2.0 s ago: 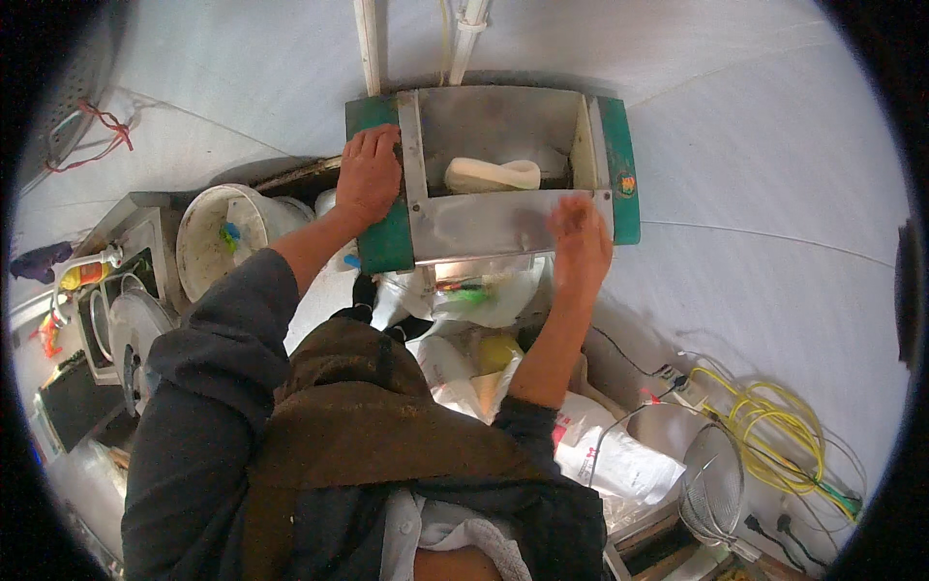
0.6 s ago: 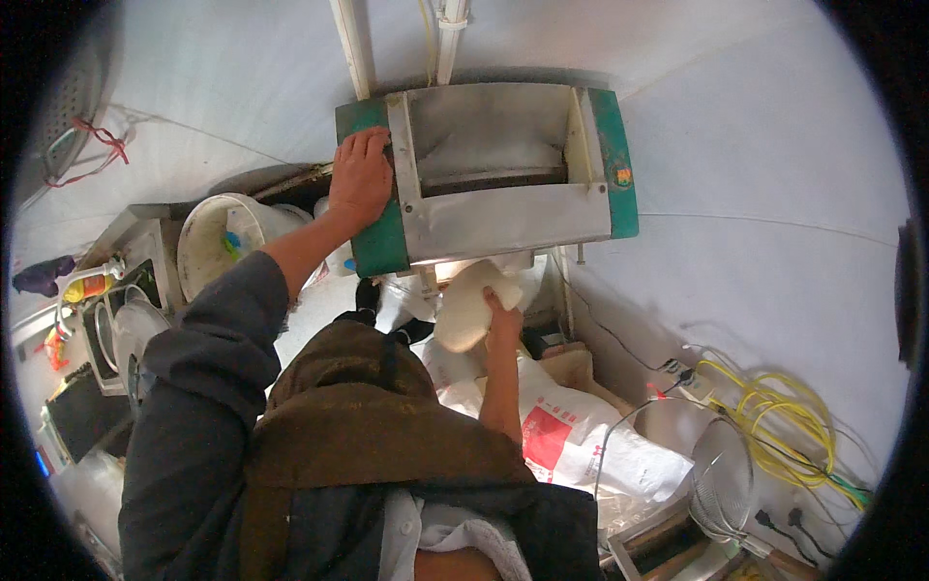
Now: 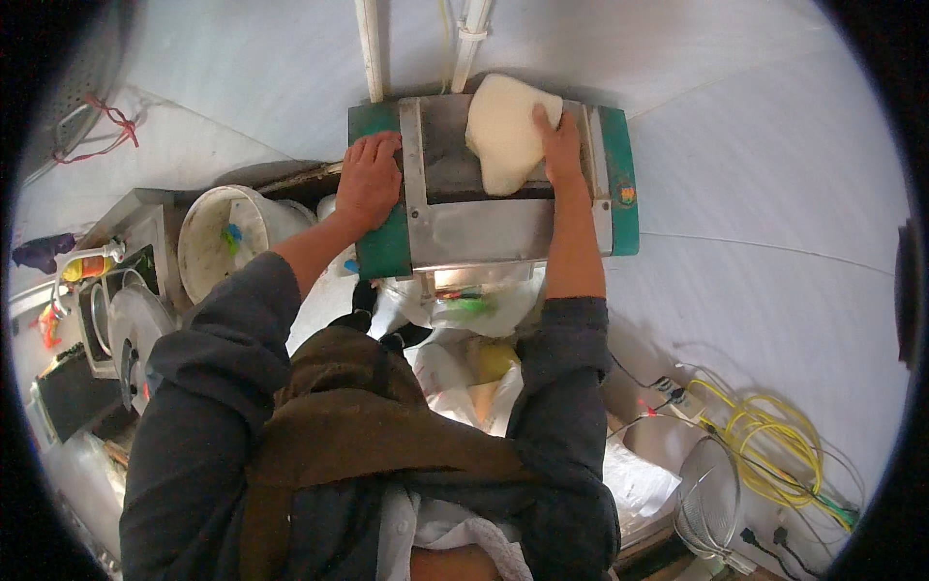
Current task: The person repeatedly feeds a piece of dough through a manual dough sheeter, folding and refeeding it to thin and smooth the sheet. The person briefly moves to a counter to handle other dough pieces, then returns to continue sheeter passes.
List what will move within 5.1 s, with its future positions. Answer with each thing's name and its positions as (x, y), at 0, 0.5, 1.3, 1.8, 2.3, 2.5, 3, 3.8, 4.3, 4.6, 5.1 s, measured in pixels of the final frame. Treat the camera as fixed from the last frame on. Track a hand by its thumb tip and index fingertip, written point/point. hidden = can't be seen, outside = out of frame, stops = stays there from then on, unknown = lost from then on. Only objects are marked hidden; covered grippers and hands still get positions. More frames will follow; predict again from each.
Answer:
pale dough sheet: (508, 131) (495, 174) (495, 174) (476, 274) (482, 317) (514, 123) (498, 149) (501, 183) (485, 240) (474, 277) (486, 260)
right hand: (527, 104)/(527, 104) (538, 164)/(540, 166) (501, 230)/(492, 217) (484, 261)/(494, 251) (499, 309)/(506, 271) (576, 127)/(573, 120) (516, 136)/(537, 137) (507, 242)/(495, 230) (477, 240)/(491, 228) (503, 261)/(494, 261) (528, 257)/(535, 214)

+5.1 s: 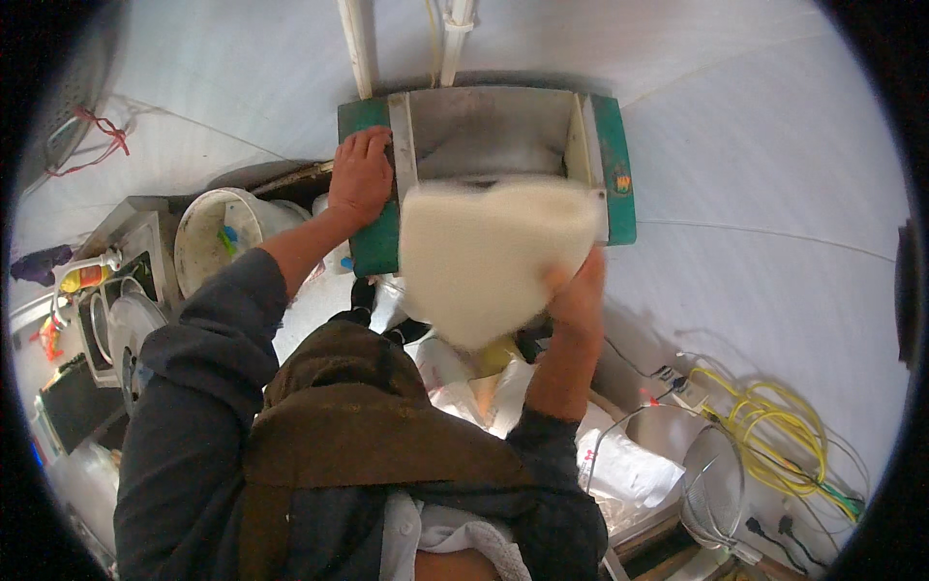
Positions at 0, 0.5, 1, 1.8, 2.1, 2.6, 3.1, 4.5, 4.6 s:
pale dough sheet: (489, 259) (498, 133) (498, 174) (498, 174) (482, 245) (463, 332) (513, 123) (516, 188) (516, 188)
right hand: (532, 255)/(540, 212) (516, 126)/(521, 128) (556, 223)/(543, 218) (501, 234)/(496, 220) (483, 241)/(483, 232) (474, 322)/(489, 294) (532, 110)/(536, 116) (522, 230)/(507, 212) (522, 230)/(506, 212)

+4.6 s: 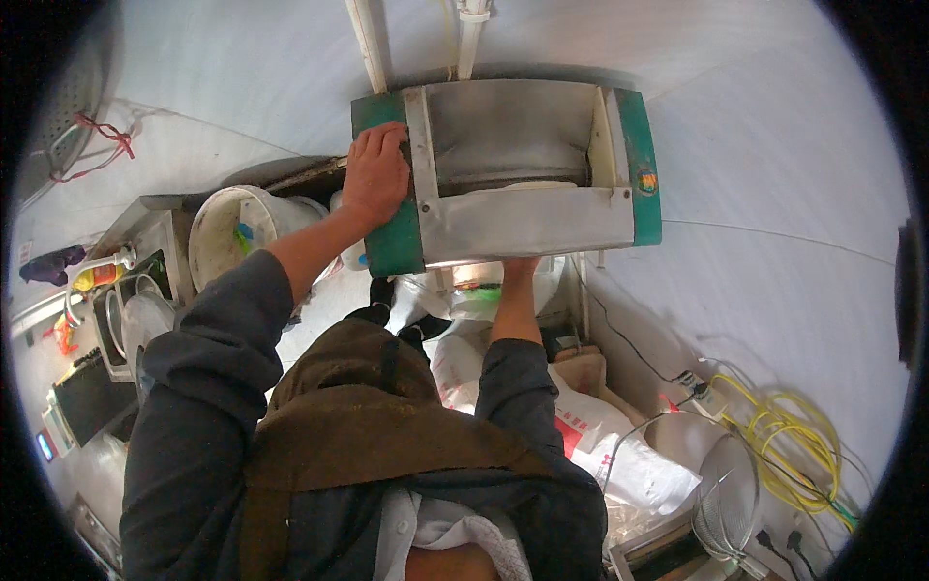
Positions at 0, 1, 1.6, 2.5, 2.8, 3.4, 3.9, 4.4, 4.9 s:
pale dough sheet: (539, 186) (518, 232) (524, 139) (525, 175) (525, 175) (508, 269) (499, 325) (514, 129) (522, 159)
right hand: (545, 229)/(529, 210) (564, 216)/(572, 174) (535, 124)/(560, 131) (555, 261)/(540, 252) (508, 225)/(522, 210) (530, 254)/(521, 250) (542, 289)/(556, 237) (543, 112)/(552, 118) (558, 154)/(575, 147)

